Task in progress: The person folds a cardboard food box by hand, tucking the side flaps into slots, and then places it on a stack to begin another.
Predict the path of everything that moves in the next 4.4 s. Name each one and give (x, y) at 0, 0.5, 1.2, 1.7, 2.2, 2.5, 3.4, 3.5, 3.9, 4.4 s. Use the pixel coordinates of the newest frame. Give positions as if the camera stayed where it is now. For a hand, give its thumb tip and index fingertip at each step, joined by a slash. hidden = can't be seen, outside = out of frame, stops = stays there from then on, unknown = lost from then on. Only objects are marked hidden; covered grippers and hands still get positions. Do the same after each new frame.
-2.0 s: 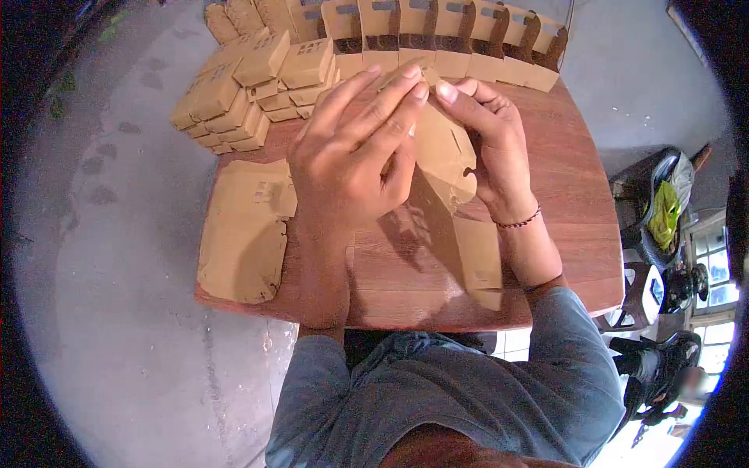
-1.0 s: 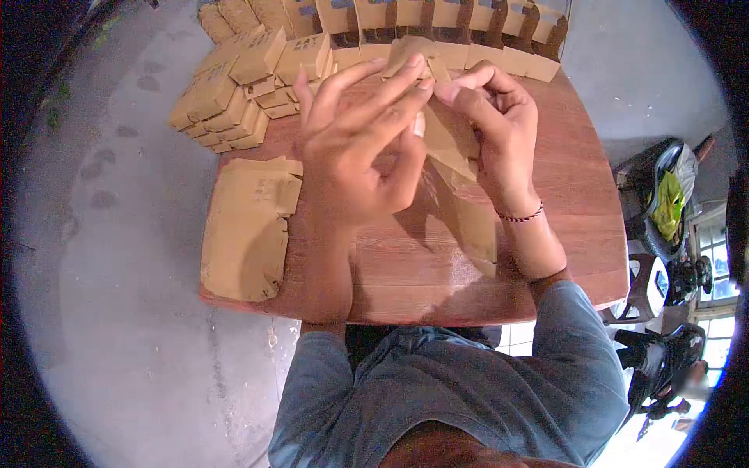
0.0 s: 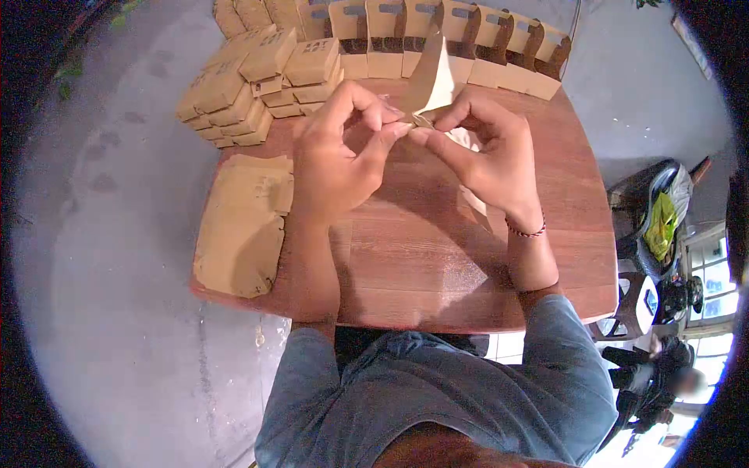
brown cardboard food box: (435, 108) (423, 108) (352, 102) (382, 94) (421, 144) (414, 115) (398, 148) (395, 149) (388, 147) (414, 157)
left hand: (397, 118)/(375, 120) (396, 117)/(399, 99) (274, 81)/(267, 86) (294, 82)/(290, 90) (385, 108)/(375, 90) (407, 121)/(395, 124) (404, 119)/(401, 123) (397, 110)/(399, 109) (386, 110)/(388, 108) (421, 137)/(416, 132)
right hand: (420, 134)/(438, 131) (423, 133)/(426, 126) (488, 109)/(489, 85) (439, 116)/(443, 97) (453, 157)/(447, 142) (457, 117)/(451, 99) (423, 108)/(425, 89) (422, 107)/(424, 91) (423, 125)/(417, 109) (450, 141)/(437, 133)

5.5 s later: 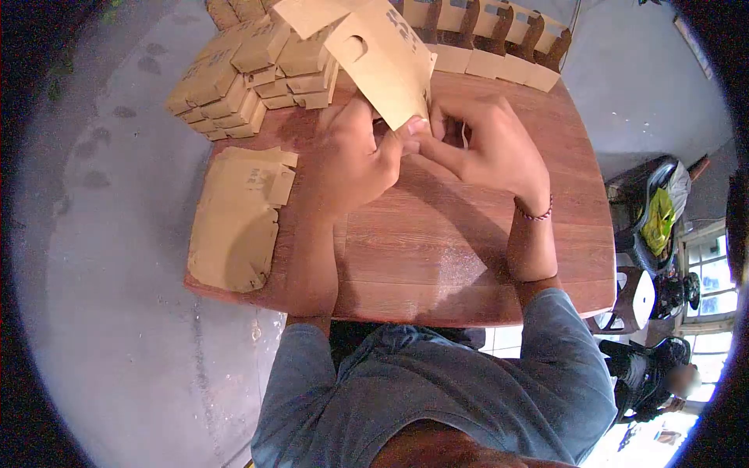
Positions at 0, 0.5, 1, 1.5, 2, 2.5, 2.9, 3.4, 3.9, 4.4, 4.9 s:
brown cardboard food box: (389, 76) (404, 75) (435, 89) (428, 91) (446, 75) (431, 74) (300, 72) (430, 79) (451, 65) (474, 72) (490, 76)
left hand: (415, 118)/(400, 107) (409, 133)/(388, 103) (372, 129)/(340, 91) (373, 134)/(360, 91) (383, 113)/(361, 75) (266, 55)/(297, 45) (236, 74)/(231, 70) (439, 144)/(451, 132) (450, 148)/(458, 140) (436, 132)/(434, 118) (438, 136)/(431, 116)
right hand: (423, 138)/(454, 140) (424, 142)/(430, 141) (445, 123)/(444, 127) (451, 140)/(437, 133) (456, 132)/(446, 121) (433, 149)/(439, 130) (448, 139)/(467, 145) (473, 84)/(446, 102) (461, 100)/(468, 109) (461, 128)/(464, 120) (457, 145)/(465, 138)

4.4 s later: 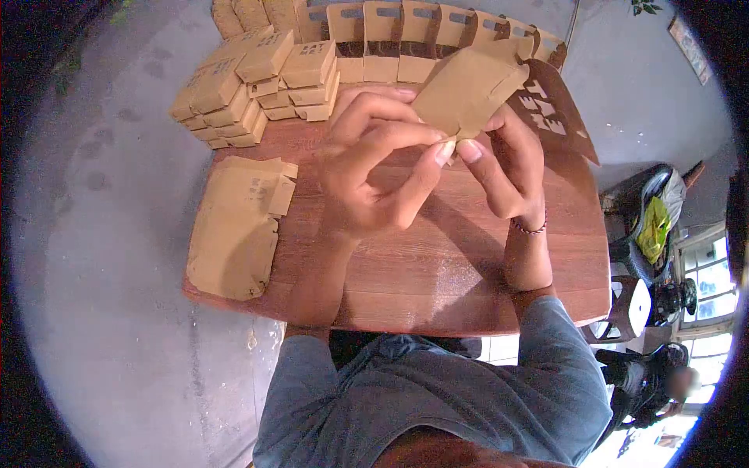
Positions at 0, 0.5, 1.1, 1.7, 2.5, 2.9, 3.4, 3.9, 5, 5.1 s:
brown cardboard food box: (474, 91) (489, 95) (489, 98) (457, 108) (446, 104) (405, 90) (385, 103) (422, 115) (365, 96) (367, 96)
left hand: (439, 147)/(437, 134) (440, 151)/(434, 133) (438, 156)/(442, 144) (450, 185)/(416, 64) (443, 158)/(408, 58) (408, 126)/(342, 65) (419, 139)/(359, 61) (394, 124)/(361, 84) (337, 133)/(313, 127) (337, 127)/(312, 120)
right hand: (461, 143)/(464, 135) (457, 159)/(464, 153) (460, 158)/(465, 153) (430, 199)/(459, 174) (453, 123)/(449, 105) (409, 182)/(413, 109) (420, 175)/(406, 133) (430, 175)/(420, 130) (391, 150)/(395, 165) (397, 149)/(398, 163)

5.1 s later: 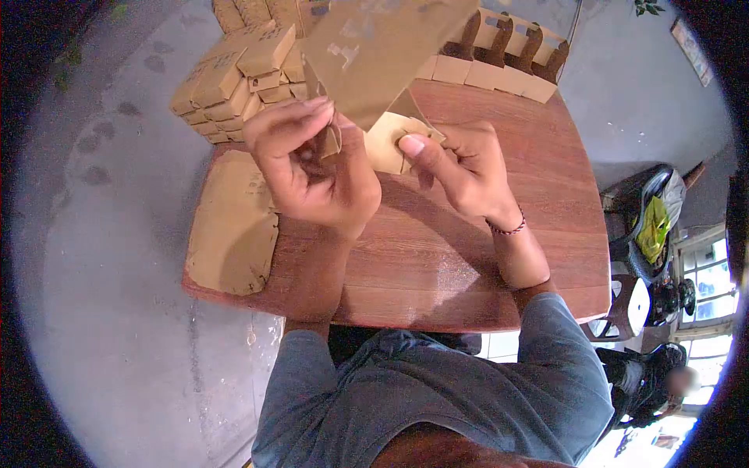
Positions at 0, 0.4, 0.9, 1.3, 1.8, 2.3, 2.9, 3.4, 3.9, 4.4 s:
brown cardboard food box: (372, 88) (372, 118) (407, 151) (411, 146) (414, 157) (418, 156) (418, 149) (422, 115) (420, 123) (418, 116)
left hand: (342, 118)/(317, 110) (335, 100)/(311, 93) (400, 98)/(389, 87) (380, 102)/(384, 93) (382, 135)/(391, 129) (383, 144)/(394, 141) (396, 117)/(395, 97) (393, 114)/(368, 121) (396, 106)/(388, 99) (396, 107)/(393, 101)
right hand: (402, 141)/(402, 156) (418, 141)/(438, 167) (408, 130)/(404, 135) (417, 124)/(411, 122) (417, 130)/(406, 131) (415, 129)/(410, 131) (420, 116)/(421, 112) (420, 133)/(428, 122) (426, 128)/(425, 118) (416, 126)/(414, 119)

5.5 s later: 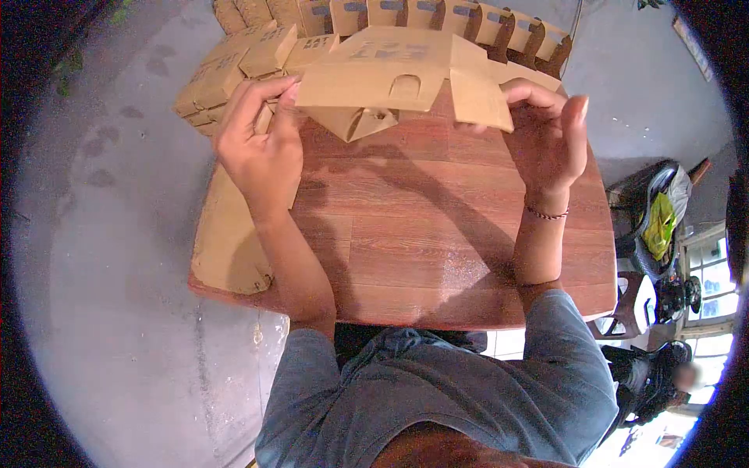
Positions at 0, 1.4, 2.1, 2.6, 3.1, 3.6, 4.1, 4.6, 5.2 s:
brown cardboard food box: (380, 88) (450, 140) (446, 138) (448, 140) (445, 143) (441, 145) (428, 144) (422, 138) (365, 139)
left hand: (293, 84)/(288, 82) (405, 111)/(398, 107) (421, 117)/(408, 115) (419, 113)/(406, 111) (414, 116)/(402, 115) (411, 116)/(399, 116) (434, 125)/(409, 80) (415, 117)/(387, 67) (267, 73)/(255, 45)
right hand: (530, 101)/(495, 103) (451, 114)/(457, 109) (441, 115)/(445, 111) (442, 115)/(448, 110) (436, 122)/(440, 118) (438, 122)/(440, 113) (429, 134)/(427, 123) (422, 115)/(418, 113) (500, 128)/(525, 100)

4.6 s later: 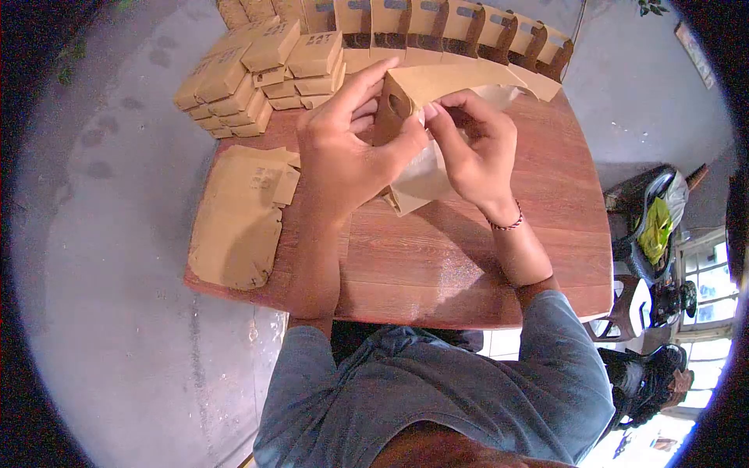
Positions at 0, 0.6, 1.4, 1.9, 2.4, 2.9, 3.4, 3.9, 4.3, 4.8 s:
brown cardboard food box: (427, 135) (369, 135) (448, 126) (424, 154) (427, 159) (429, 161) (430, 159) (431, 162) (435, 169) (419, 174)
left hand: (422, 114)/(395, 63) (273, 65)/(262, 37) (372, 83)/(325, 43) (409, 91)/(412, 75) (424, 105)/(426, 82) (428, 111)/(427, 90) (426, 106)/(417, 95) (427, 113)/(428, 81) (424, 117)/(411, 99) (415, 115)/(397, 87)
right hand: (427, 112)/(424, 110) (506, 126)/(531, 100) (485, 88)/(497, 94) (450, 111)/(467, 112) (446, 110)/(460, 115) (448, 111)/(464, 117) (449, 116)/(464, 120) (446, 119)/(460, 124) (428, 109)/(440, 85) (436, 109)/(433, 88)

